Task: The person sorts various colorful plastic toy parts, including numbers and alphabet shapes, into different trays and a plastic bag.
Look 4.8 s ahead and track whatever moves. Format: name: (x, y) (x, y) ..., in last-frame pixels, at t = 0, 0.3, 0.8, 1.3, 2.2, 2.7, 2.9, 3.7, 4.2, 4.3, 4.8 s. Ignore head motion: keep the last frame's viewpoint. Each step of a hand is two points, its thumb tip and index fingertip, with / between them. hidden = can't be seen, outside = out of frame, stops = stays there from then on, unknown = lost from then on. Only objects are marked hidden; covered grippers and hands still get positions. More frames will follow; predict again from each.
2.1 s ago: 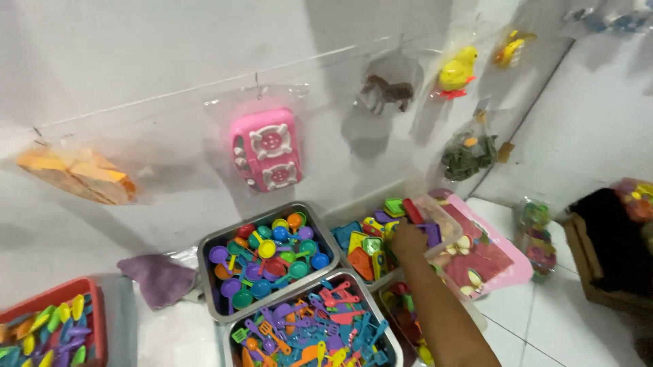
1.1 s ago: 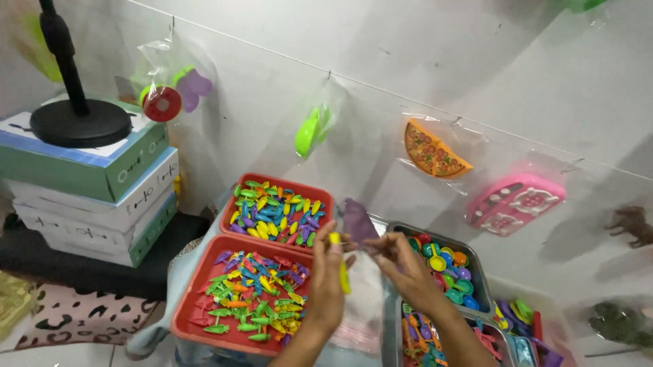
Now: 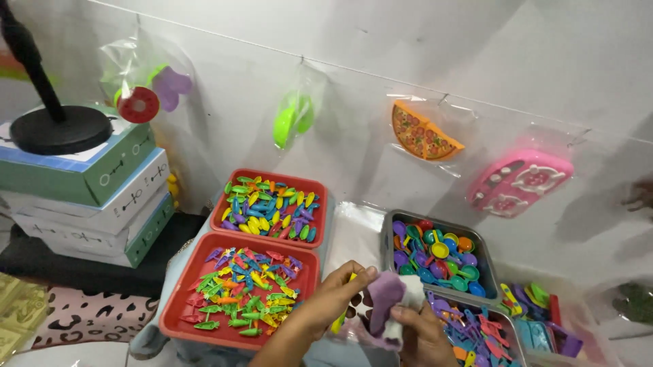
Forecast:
purple cleaning cloth: (389, 305) (394, 291) (384, 297) (397, 312) (395, 280) (340, 317) (380, 295) (329, 325) (354, 313) (354, 307) (412, 299)
yellow toy stove with blue burners: (343, 308) (341, 303) (356, 284) (351, 283) (355, 295) (361, 281) (371, 326) (329, 276) (353, 329) (350, 318) (391, 310)
left hand: (374, 271)/(366, 289) (371, 263)/(361, 287) (377, 279)/(363, 291) (362, 303)/(367, 302) (337, 249)/(372, 251) (327, 256)/(375, 249) (356, 272)/(399, 269) (292, 247)/(336, 237) (344, 258)/(378, 248) (334, 252)/(368, 239) (388, 280)/(410, 308)
right hand: (390, 309)/(385, 283) (383, 321)/(406, 321) (416, 283)/(413, 268) (425, 309)/(432, 320) (434, 299)/(444, 292) (365, 346)/(344, 310) (373, 316)/(378, 277) (337, 366)/(332, 314) (334, 345)/(362, 273) (340, 340)/(365, 274) (417, 295)/(422, 282)

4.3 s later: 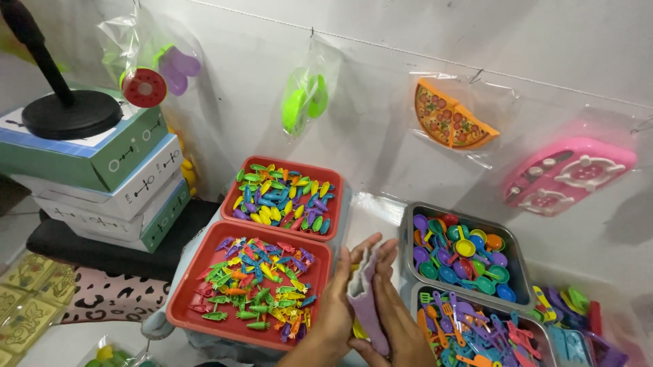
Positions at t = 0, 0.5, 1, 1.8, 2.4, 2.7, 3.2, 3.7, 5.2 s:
purple cleaning cloth: (367, 303) (435, 299) (391, 297) (380, 312) (389, 303) (408, 292) (416, 286) (418, 290) (405, 290)
yellow toy stove with blue burners: (358, 320) (400, 313) (394, 266) (384, 271) (383, 267) (380, 294) (381, 293) (381, 295) (371, 288)
left hand: (342, 249)/(381, 234) (402, 281)/(426, 312) (385, 280)/(394, 278) (369, 260)/(382, 263) (369, 260)/(377, 267) (377, 270)/(384, 275) (378, 272)/(379, 275) (379, 267)/(394, 287) (368, 261)/(377, 282)
right hand: (346, 343)/(377, 272) (434, 299)/(440, 285) (403, 317)/(398, 284) (378, 324)/(373, 304) (393, 328)/(381, 301) (406, 313)/(404, 282) (415, 301)/(417, 275) (420, 297)/(427, 276) (407, 304)/(405, 276)

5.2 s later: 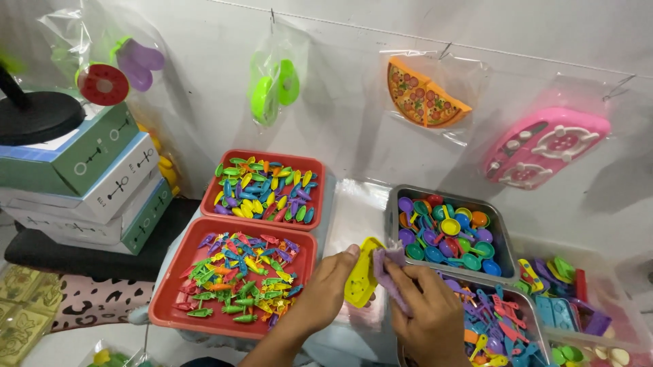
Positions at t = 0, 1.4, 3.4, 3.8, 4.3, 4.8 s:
purple cleaning cloth: (391, 273) (458, 261) hidden (356, 233) (396, 247) (389, 258)
yellow toy stove with blue burners: (362, 273) (362, 247) (354, 238) stops
small yellow toy pot: hidden hidden hidden (542, 291) (477, 277) (408, 261)
left hand: (352, 247)/(364, 267) (376, 259)/(360, 231) unknown
right hand: (394, 287)/(391, 260) (466, 255)/(463, 244) outside (529, 299)/(525, 285) (401, 261)/(406, 230) (399, 273)/(406, 244)

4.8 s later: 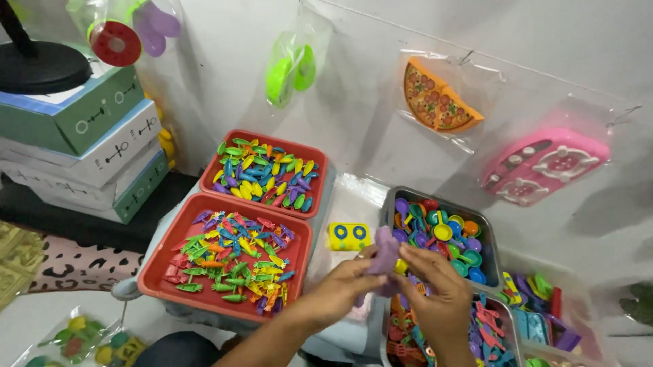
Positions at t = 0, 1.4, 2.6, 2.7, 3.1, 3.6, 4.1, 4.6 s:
purple cleaning cloth: (383, 260) (373, 248) (381, 259) (380, 260) (375, 251) (374, 255) (368, 258) (373, 264)
small yellow toy pot: (401, 265) (389, 260) (399, 266) (400, 266) (380, 273) (393, 268) (389, 267) hidden
left hand: (383, 275)/(396, 280) (371, 254)/(378, 274) (389, 277)/(390, 263) (386, 274)/(385, 263) (376, 256)/(384, 248) (382, 270)/(379, 247) (376, 261)/(385, 250) (383, 275)/(388, 256)
right hand: (391, 276)/(402, 248) (381, 278)/(385, 273) (388, 280)/(396, 281) (384, 280)/(395, 285) (378, 285)/(392, 261) (385, 285)/(392, 251) (387, 281)/(384, 273) (389, 289)/(386, 285)

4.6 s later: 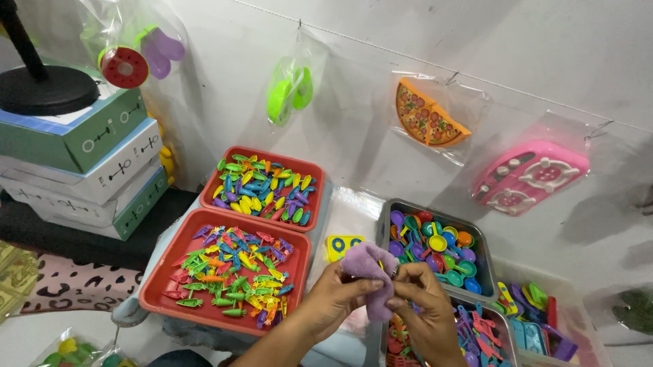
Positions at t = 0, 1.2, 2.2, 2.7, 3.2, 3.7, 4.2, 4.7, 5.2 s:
purple cleaning cloth: (370, 273) (378, 294) (368, 268) (365, 274) (379, 276) (371, 280) (376, 297) (367, 299) (373, 296)
small yellow toy pot: hidden (393, 287) (400, 271) (390, 283) (406, 267) (403, 277) (401, 289) (390, 295) (385, 289)
left hand: (380, 283)/(384, 265) (393, 302)/(390, 283) (385, 277)/(380, 265) (376, 277)/(380, 273) (376, 287)/(379, 295) (385, 283)/(382, 275) (391, 297)/(379, 280) (380, 301)/(376, 282) (373, 297)/(382, 282)
right hand: (387, 297)/(384, 293) (394, 293)/(384, 302) (385, 283)/(396, 258) (382, 289)/(385, 264) (391, 279)/(401, 255) (379, 287)/(388, 268) (381, 300)/(388, 276) (372, 305)/(380, 282) (382, 298)/(388, 279)

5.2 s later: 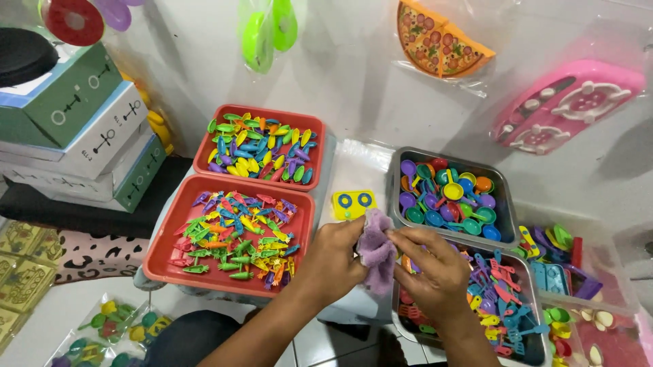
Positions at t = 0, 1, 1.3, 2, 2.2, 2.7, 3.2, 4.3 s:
purple cleaning cloth: (377, 251) (310, 184) (307, 183) (317, 180) (321, 183) (352, 201) (353, 214) (367, 216)
small yellow toy pot: (387, 244) (379, 235) (353, 231) (350, 233) (350, 233) hidden hidden hidden
small purple toy pan: hidden hidden hidden hidden hidden (459, 192) hidden (386, 207)
left hand: (377, 252)/(386, 235) (285, 164)/(313, 165) (326, 181)/(325, 175) (341, 190)/(338, 200) (344, 191)/(340, 207) (354, 207)/(367, 208) (376, 221)/(381, 219) (366, 215)/(376, 216)
right hand: (386, 252)/(392, 232) (378, 248)/(383, 220) (350, 244)/(354, 222) (457, 203)/(460, 201) (446, 214)/(448, 213) (465, 191)/(456, 196) (389, 234)/(376, 219) (396, 226)/(393, 211)

